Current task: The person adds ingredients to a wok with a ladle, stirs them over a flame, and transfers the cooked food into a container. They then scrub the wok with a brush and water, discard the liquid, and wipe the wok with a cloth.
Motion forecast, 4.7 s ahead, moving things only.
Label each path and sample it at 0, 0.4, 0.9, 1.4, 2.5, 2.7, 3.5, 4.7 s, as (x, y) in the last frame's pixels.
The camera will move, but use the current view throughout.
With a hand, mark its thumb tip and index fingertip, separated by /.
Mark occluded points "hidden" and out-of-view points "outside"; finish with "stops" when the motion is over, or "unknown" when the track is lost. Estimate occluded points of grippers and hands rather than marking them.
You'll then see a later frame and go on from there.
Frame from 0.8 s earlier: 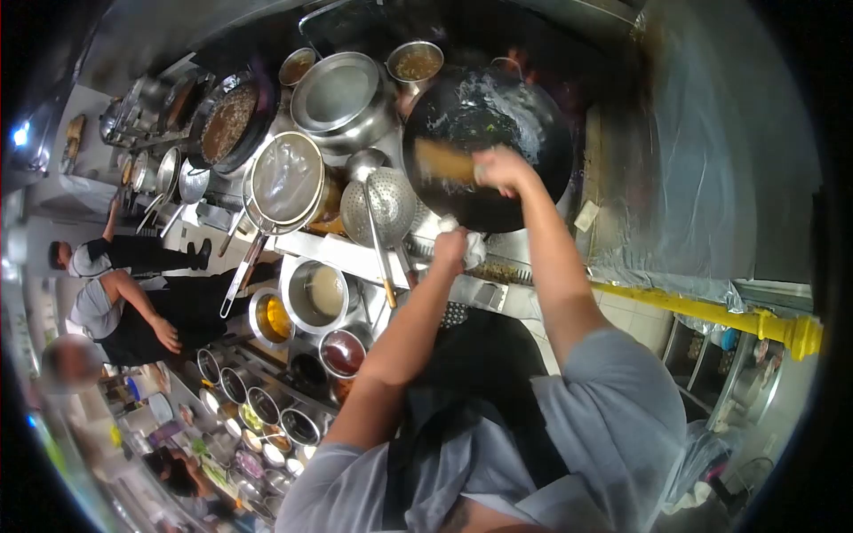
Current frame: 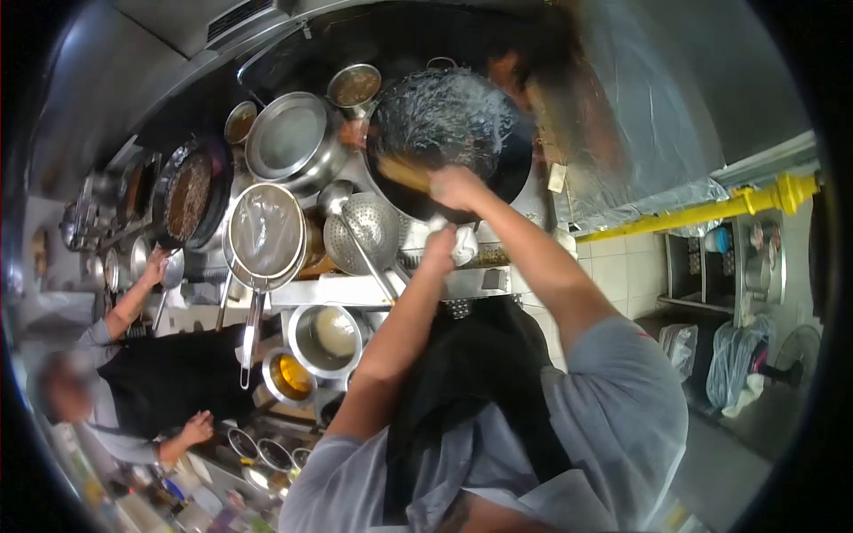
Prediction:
black wok: (448, 144) (446, 146) (449, 152) (449, 177) (482, 165) (499, 169) (442, 160) (448, 151)
bamboo wok brush: (413, 176) (418, 132) (534, 150) (529, 155) (516, 130) (524, 138) (539, 111) (528, 229)
white cloth: (456, 240) (442, 228) (443, 236) (409, 252) (445, 234) (464, 271) (428, 241) (472, 471)
left hand: (454, 221)/(460, 224) (455, 219)/(459, 217) (440, 222)/(444, 221) (415, 238)/(416, 238) (463, 242)/(438, 239) (481, 280)/(459, 271) (427, 231)/(422, 225) (469, 481)/(461, 485)
right hand: (444, 185)/(438, 171) (431, 153)/(435, 141) (564, 180)/(562, 159) (568, 181)/(558, 160) (545, 161)/(545, 142) (546, 172)/(549, 153) (560, 154)/(570, 123) (514, 383)/(511, 374)

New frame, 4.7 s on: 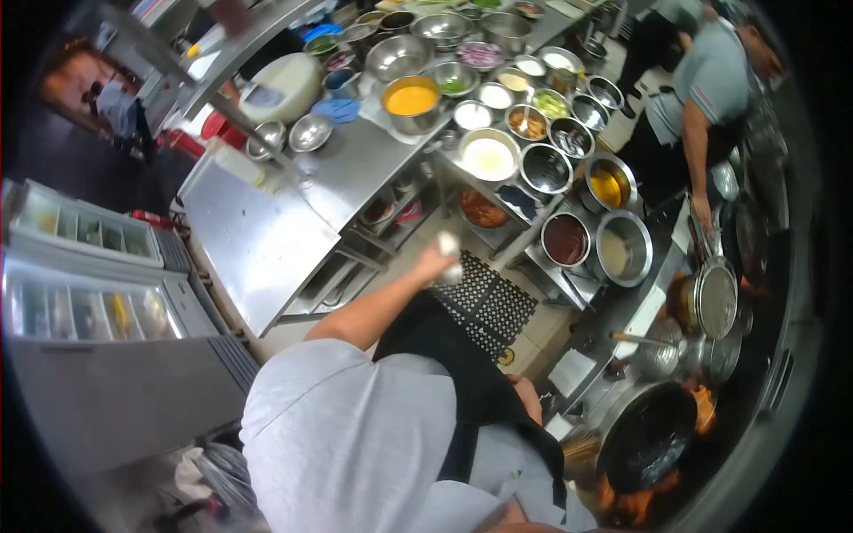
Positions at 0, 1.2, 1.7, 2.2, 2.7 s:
white cloth: (449, 257) (368, 160) stops
left hand: (455, 253)/(446, 236) (312, 371)/(314, 366) (310, 375)/(310, 374) (240, 398)/(248, 403) (188, 318)/(193, 322)
right hand: (507, 371)/(508, 369) (494, 372)/(485, 377) (399, 335)/(412, 333) (359, 381)/(369, 381) (191, 332)/(202, 323)

